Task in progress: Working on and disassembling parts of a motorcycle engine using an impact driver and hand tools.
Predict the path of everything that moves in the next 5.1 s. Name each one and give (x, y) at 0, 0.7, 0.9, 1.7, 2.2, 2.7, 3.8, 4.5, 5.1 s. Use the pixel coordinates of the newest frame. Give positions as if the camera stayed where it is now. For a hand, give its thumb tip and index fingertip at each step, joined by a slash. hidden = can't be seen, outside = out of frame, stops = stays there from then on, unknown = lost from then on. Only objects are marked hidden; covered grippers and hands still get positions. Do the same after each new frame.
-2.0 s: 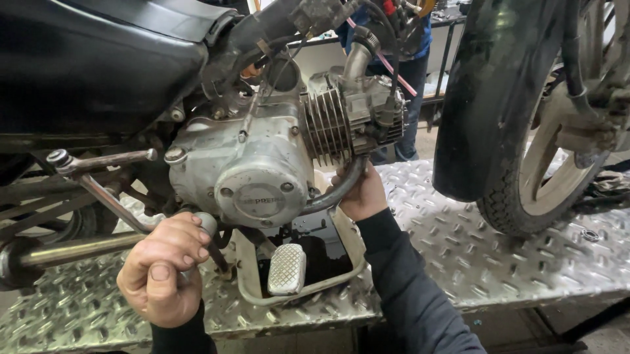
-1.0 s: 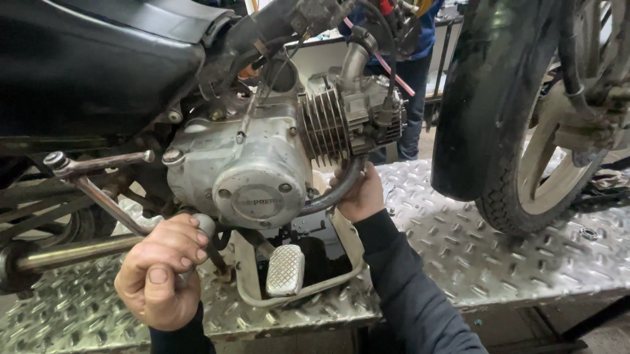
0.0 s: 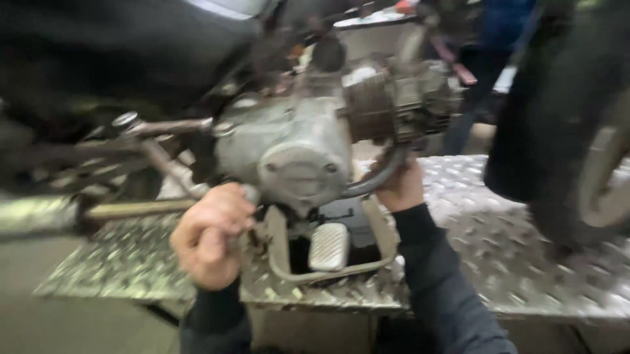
small steel wrench: hidden (372, 187) (369, 186) (382, 186) (383, 182) (385, 184) (384, 184) (384, 184) hidden
left hand: (214, 230)/(233, 228) (198, 217)/(236, 224) (196, 216)/(235, 225) (204, 227)/(238, 224) (185, 237)/(237, 225) (177, 239)/(240, 222) (163, 249)/(237, 223) (162, 249)/(238, 221) (185, 241)/(255, 199)
right hand: (409, 149)/(389, 153) (407, 141)/(395, 150) (411, 141)/(394, 148) (410, 140)/(397, 148) (410, 137)/(398, 150) (410, 139)/(397, 151) (410, 138)/(399, 153) (409, 139)/(406, 159) (423, 135)/(420, 153)

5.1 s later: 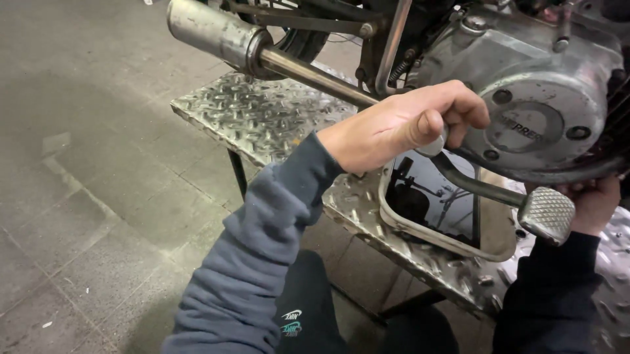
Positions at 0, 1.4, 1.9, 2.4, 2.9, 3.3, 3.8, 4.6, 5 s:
left hand: (432, 126)/(472, 128) (427, 133)/(475, 127) (425, 132)/(477, 127) (425, 136)/(478, 126) (425, 137)/(475, 126) (424, 137)/(475, 126) (423, 139)/(474, 128) (443, 132)/(455, 131) (433, 145)/(456, 134)
right hand: (608, 168)/(588, 185) (618, 169)/(592, 197) (611, 169)/(589, 193) (612, 169)/(590, 194) (604, 171)/(586, 188) (603, 170)/(586, 190) (607, 173)/(582, 196) (593, 198)/(577, 204) (535, 258)/(541, 254)

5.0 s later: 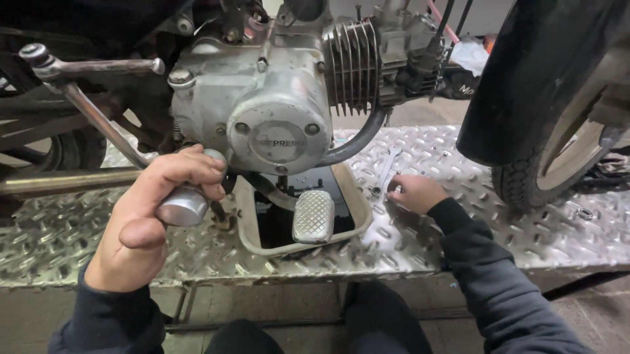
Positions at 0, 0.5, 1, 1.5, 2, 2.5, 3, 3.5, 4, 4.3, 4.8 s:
small steel wrench: hidden (404, 144) (406, 143) (408, 141) (432, 190) (451, 172) (415, 145) (407, 143) (392, 144) (387, 129) (390, 155)
left hand: (136, 233)/(214, 173) (142, 233)/(210, 178) (129, 240)/(204, 182) (128, 248)/(202, 188) (136, 248)/(194, 191) (145, 249)/(190, 198) (157, 254)/(189, 205) (166, 257)/(188, 208) (175, 253)/(188, 208) (171, 251)/(187, 206) (171, 243)/(183, 203)
right hand: (391, 193)/(394, 186) (394, 143)/(391, 142) (385, 125)/(389, 125) (399, 145)/(403, 141) (431, 194)/(428, 184) (449, 177)/(436, 177) (451, 165)/(434, 159) (427, 155)/(414, 146) (388, 144)/(377, 153) (382, 130)/(377, 143) (383, 163)/(395, 157)

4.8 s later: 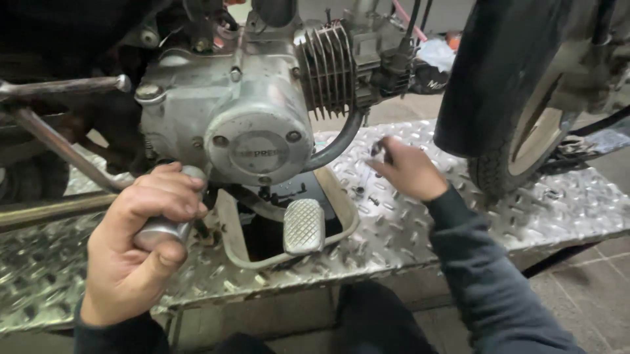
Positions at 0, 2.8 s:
left hand: (180, 256)/(184, 214) outside
right hand: (372, 157)/(383, 150) (384, 220)/(378, 193)

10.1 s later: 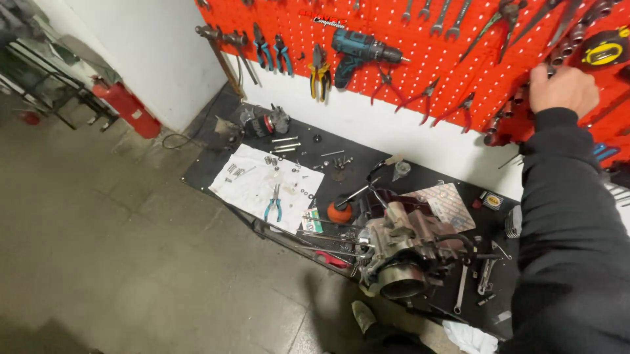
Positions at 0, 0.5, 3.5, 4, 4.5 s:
steel socket: (550, 71) (502, 124) hidden hidden hidden
right hand: (545, 72)/(558, 81) (502, 136)/(487, 134) unknown

